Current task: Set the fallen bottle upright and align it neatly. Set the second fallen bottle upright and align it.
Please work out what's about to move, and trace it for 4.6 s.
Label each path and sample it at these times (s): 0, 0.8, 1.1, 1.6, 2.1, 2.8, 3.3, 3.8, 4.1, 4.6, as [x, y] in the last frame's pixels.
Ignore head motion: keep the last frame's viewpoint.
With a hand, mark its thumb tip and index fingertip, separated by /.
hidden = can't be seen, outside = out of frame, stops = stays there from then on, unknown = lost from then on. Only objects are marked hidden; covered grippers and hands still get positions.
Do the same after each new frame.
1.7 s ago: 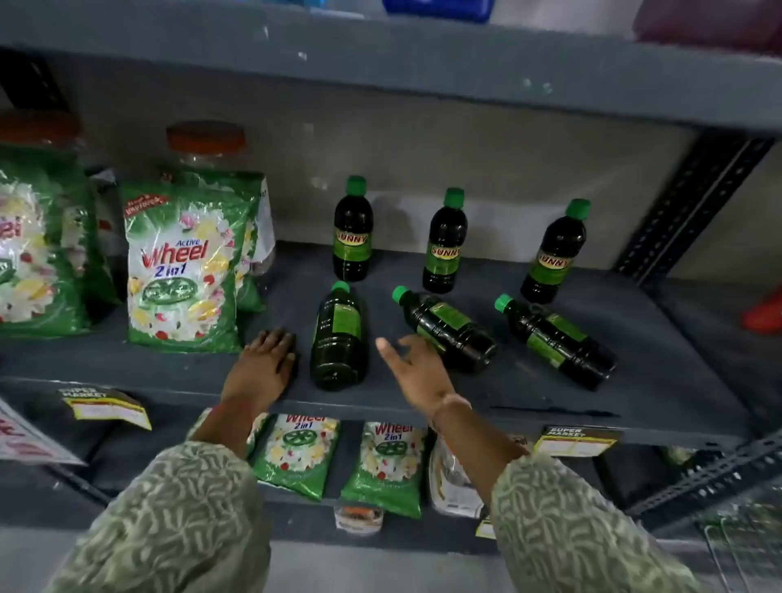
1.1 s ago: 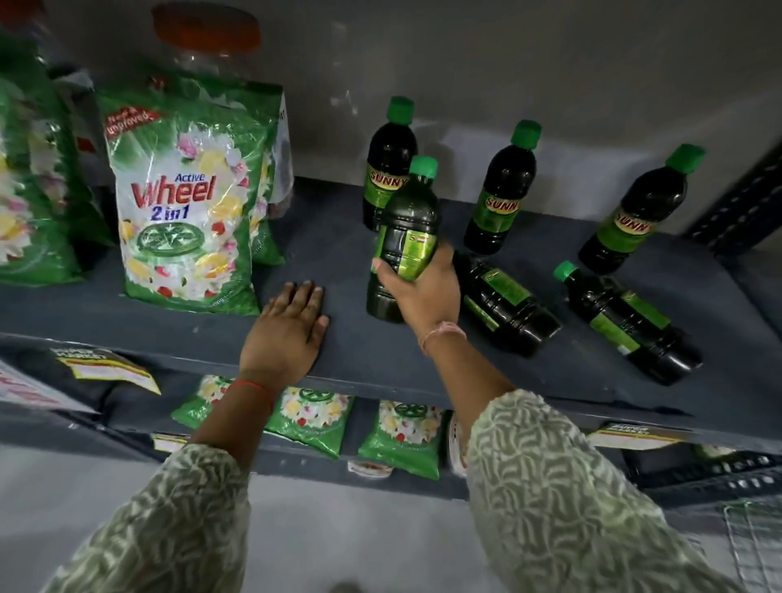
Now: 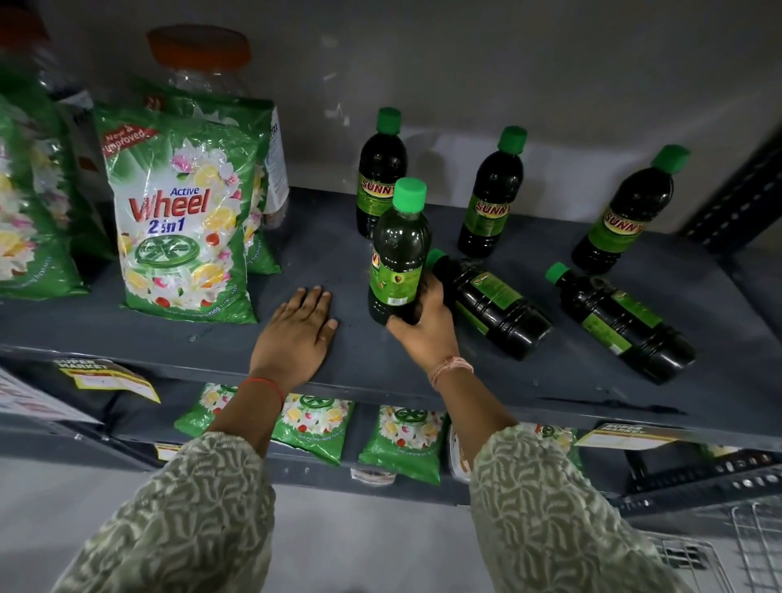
dark Sunny bottle with green cap: [398, 257] [404, 251] [410, 258] [411, 301] [410, 311] stops
dark Sunny bottle with green cap: [490, 304] [490, 304] [490, 304] [490, 304] [490, 304] [493, 261] [496, 265] [491, 266] [491, 269] [491, 285]
left hand: [331, 318]/[325, 286] [332, 316]/[325, 286] [332, 318]/[326, 287] [332, 319]/[324, 288] [330, 319]/[324, 289] [350, 320]/[345, 287] stops
right hand: [379, 318]/[414, 272] [376, 309]/[419, 275] [395, 316]/[415, 285] [400, 367]/[420, 334] [399, 382]/[421, 339] [454, 288]/[512, 271] [452, 308]/[521, 269] [467, 322]/[511, 276] [468, 328]/[488, 295] [466, 348]/[490, 318]

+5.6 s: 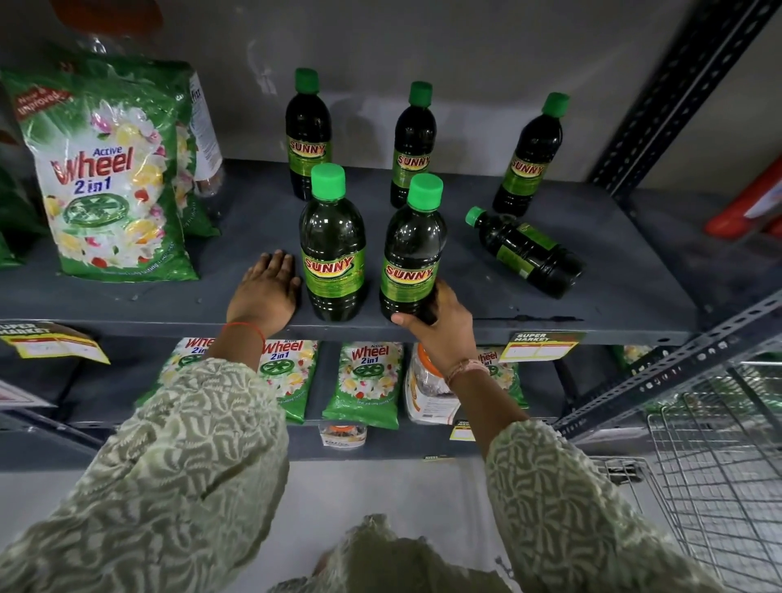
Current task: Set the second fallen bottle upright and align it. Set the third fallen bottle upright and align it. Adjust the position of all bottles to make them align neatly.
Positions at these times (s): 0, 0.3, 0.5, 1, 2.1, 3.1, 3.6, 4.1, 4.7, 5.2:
dark Sunny bottle with green cap: [525, 252] [525, 252] [525, 252] [525, 252] [526, 248] [475, 212] [468, 210] [470, 215] [479, 257] [480, 256]
left hand: [294, 275]/[287, 249] [294, 280]/[289, 253] [290, 283]/[287, 256] [291, 282]/[288, 256] [292, 280]/[287, 254] [290, 280]/[287, 255] [289, 283]/[287, 257] [290, 281]/[287, 254] [290, 282]/[285, 255] [396, 341]/[366, 324]
right hand: [390, 318]/[423, 279] [462, 235]/[515, 197] [484, 243]/[522, 211] [415, 308]/[411, 263] [491, 250]/[535, 211] [447, 262]/[484, 236] [446, 264]/[478, 240] [445, 271]/[471, 242] [451, 315]/[477, 284] [448, 320]/[479, 277]

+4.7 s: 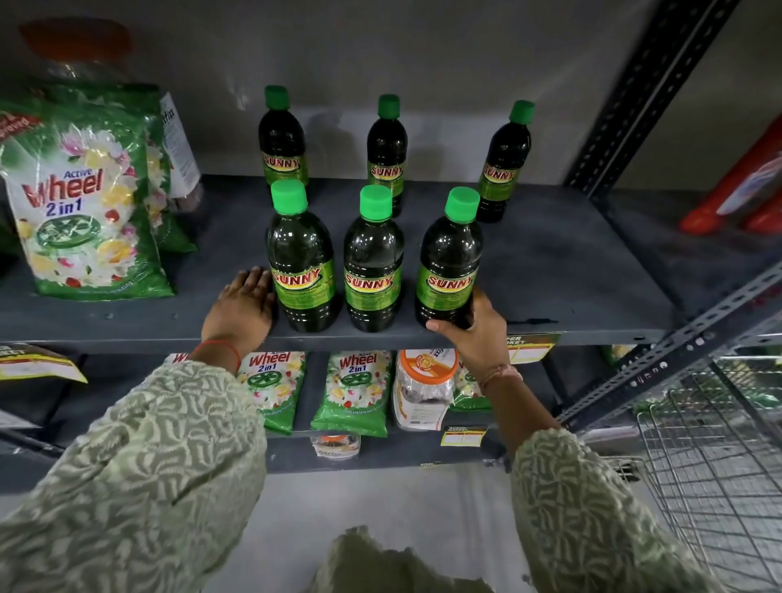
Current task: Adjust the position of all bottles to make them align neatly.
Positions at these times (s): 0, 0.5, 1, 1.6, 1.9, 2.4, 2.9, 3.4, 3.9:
dark Sunny bottle with green cap: [301, 262] [301, 262] [301, 262] [301, 262] [301, 262] [299, 263] [252, 260] stops
dark Sunny bottle with green cap: [374, 263] [374, 263] [381, 266] [417, 264] [420, 260] [423, 263] [410, 266] stops
dark Sunny bottle with green cap: [448, 263] [449, 263] [483, 266] [562, 266] stops
left hand: [267, 294]/[263, 268] [369, 350]/[340, 333] [405, 320]/[366, 308] [440, 317]/[401, 304] [391, 333]/[320, 328] [333, 317]/[292, 293] [292, 316]/[250, 294] [287, 318]/[248, 289] [289, 318]/[242, 284]
right hand: [425, 321]/[451, 290] [421, 326]/[453, 282] [455, 326]/[479, 295] [523, 324]/[549, 286] [470, 365]/[509, 324] [407, 326]/[431, 285] [391, 329]/[416, 295] stops

